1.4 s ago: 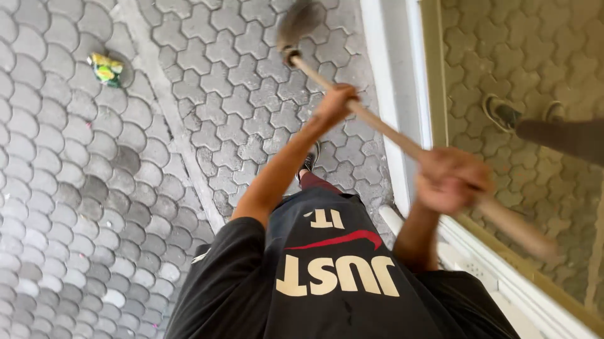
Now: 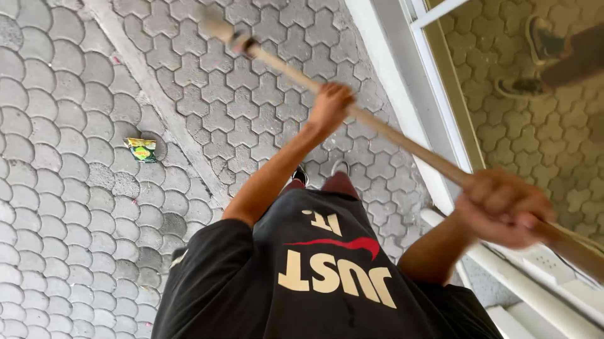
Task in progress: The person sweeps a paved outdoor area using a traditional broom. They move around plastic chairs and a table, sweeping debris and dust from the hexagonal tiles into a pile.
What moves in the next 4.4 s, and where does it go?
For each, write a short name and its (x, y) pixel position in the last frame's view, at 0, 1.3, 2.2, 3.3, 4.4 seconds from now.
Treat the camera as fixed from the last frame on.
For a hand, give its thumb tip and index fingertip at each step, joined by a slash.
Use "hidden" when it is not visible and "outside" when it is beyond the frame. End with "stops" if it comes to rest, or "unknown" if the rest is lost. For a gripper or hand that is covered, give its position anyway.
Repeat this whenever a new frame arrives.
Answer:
wooden-handled stick broom: (351, 109) (364, 23) outside outside outside
left hand: (351, 99)/(354, 99) (357, 35)/(359, 33) (270, 22)/(273, 20) outside outside
right hand: (538, 221)/(517, 226) (497, 18)/(498, 37) outside outside outside

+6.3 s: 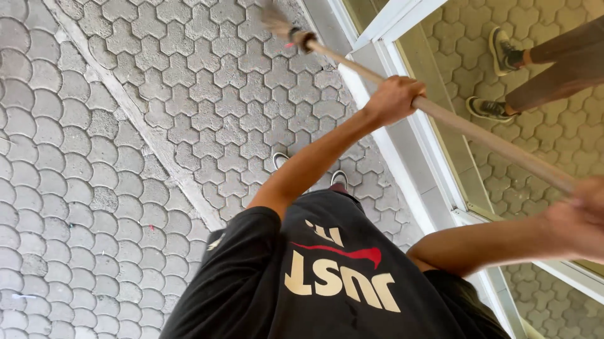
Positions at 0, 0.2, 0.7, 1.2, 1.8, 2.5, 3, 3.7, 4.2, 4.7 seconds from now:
wooden-handled stick broom: (415, 101) (365, 105) (352, 103) (250, 103) (326, 7) outside outside outside outside outside
left hand: (416, 96)/(413, 99) (361, 105)/(360, 105) (355, 94)/(352, 97) (251, 100)/(253, 103) (337, 23)/(337, 26) outside (227, 5)/outside outside outside outside
right hand: outside/(583, 212) (512, 156)/(499, 153) (586, 212)/(558, 207) (337, 103)/(344, 113) (492, 20)/(480, 42) outside outside outside outside outside

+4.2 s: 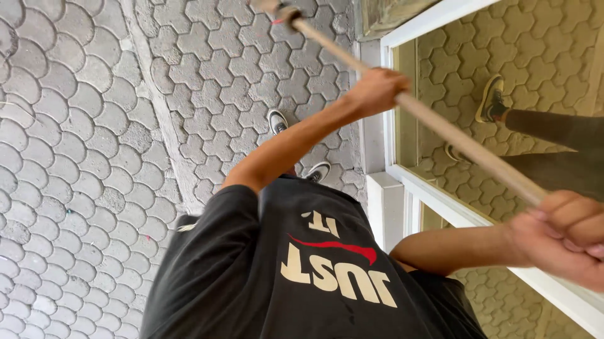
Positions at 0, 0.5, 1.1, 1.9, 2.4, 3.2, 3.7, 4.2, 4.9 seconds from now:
wooden-handled stick broom: (401, 97) (281, 72) (339, 25) (183, 82) (233, 146) (277, 297) outside outside outside
left hand: (400, 94)/(395, 95) (279, 69)/(278, 73) (338, 33)/(338, 30) (204, 93)/(206, 101) (250, 152)/(263, 153) (279, 258)/(289, 258) (265, 328)/(275, 325) outside outside
right hand: outside/(583, 244) (398, 80)/(397, 94) (474, 72)/(471, 89) outside outside outside outside outside outside

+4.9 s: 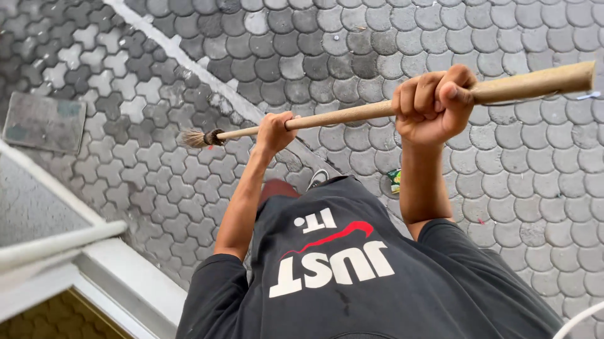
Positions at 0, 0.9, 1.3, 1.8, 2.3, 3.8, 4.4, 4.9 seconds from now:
wooden-handled stick broom: (302, 122) outside outside outside outside outside outside outside
left hand: (297, 119)/(289, 127) outside outside outside outside outside outside outside
right hand: (446, 85)/(448, 102) outside outside outside outside outside outside outside

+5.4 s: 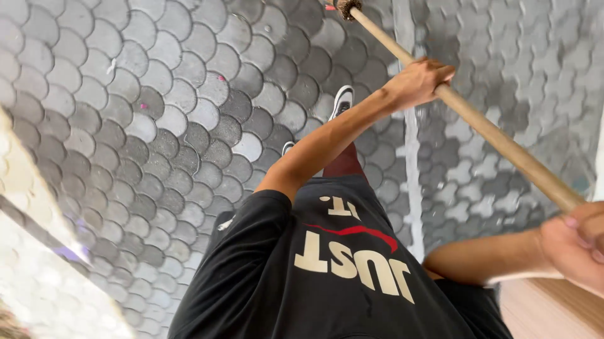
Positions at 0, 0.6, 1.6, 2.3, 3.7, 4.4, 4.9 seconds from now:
wooden-handled stick broom: (444, 92) (304, 167) (348, 211) (305, 101) (497, 74) (343, 34) outside
left hand: (446, 86)/(442, 87) (305, 145)/(298, 149) (342, 172)/(337, 176) (297, 91)/(297, 96) (488, 77)/(485, 78) (325, 40)/(322, 39) outside/(440, 8)
right hand: outside/(587, 269) (431, 260)/(421, 260) outside (397, 161)/(389, 171) outside/(586, 244) (511, 85)/(494, 97) outside

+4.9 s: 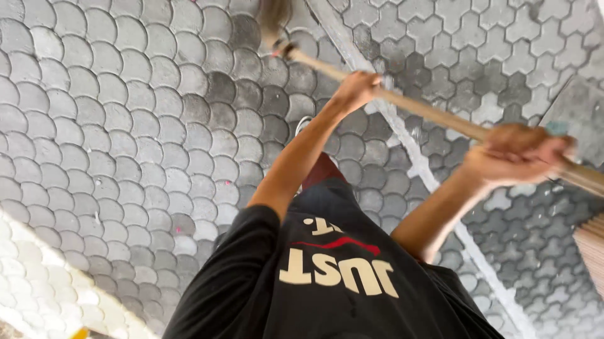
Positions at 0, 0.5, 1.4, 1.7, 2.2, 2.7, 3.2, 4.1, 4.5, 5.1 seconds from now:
wooden-handled stick broom: (383, 93) (342, 45) outside outside outside outside outside outside outside outside
left hand: (377, 89)/(378, 96) (333, 52)/(336, 52) outside outside outside outside outside outside outside outside
right hand: (557, 159)/(540, 153) (589, 87)/(601, 101) outside outside outside outside outside outside outside unknown

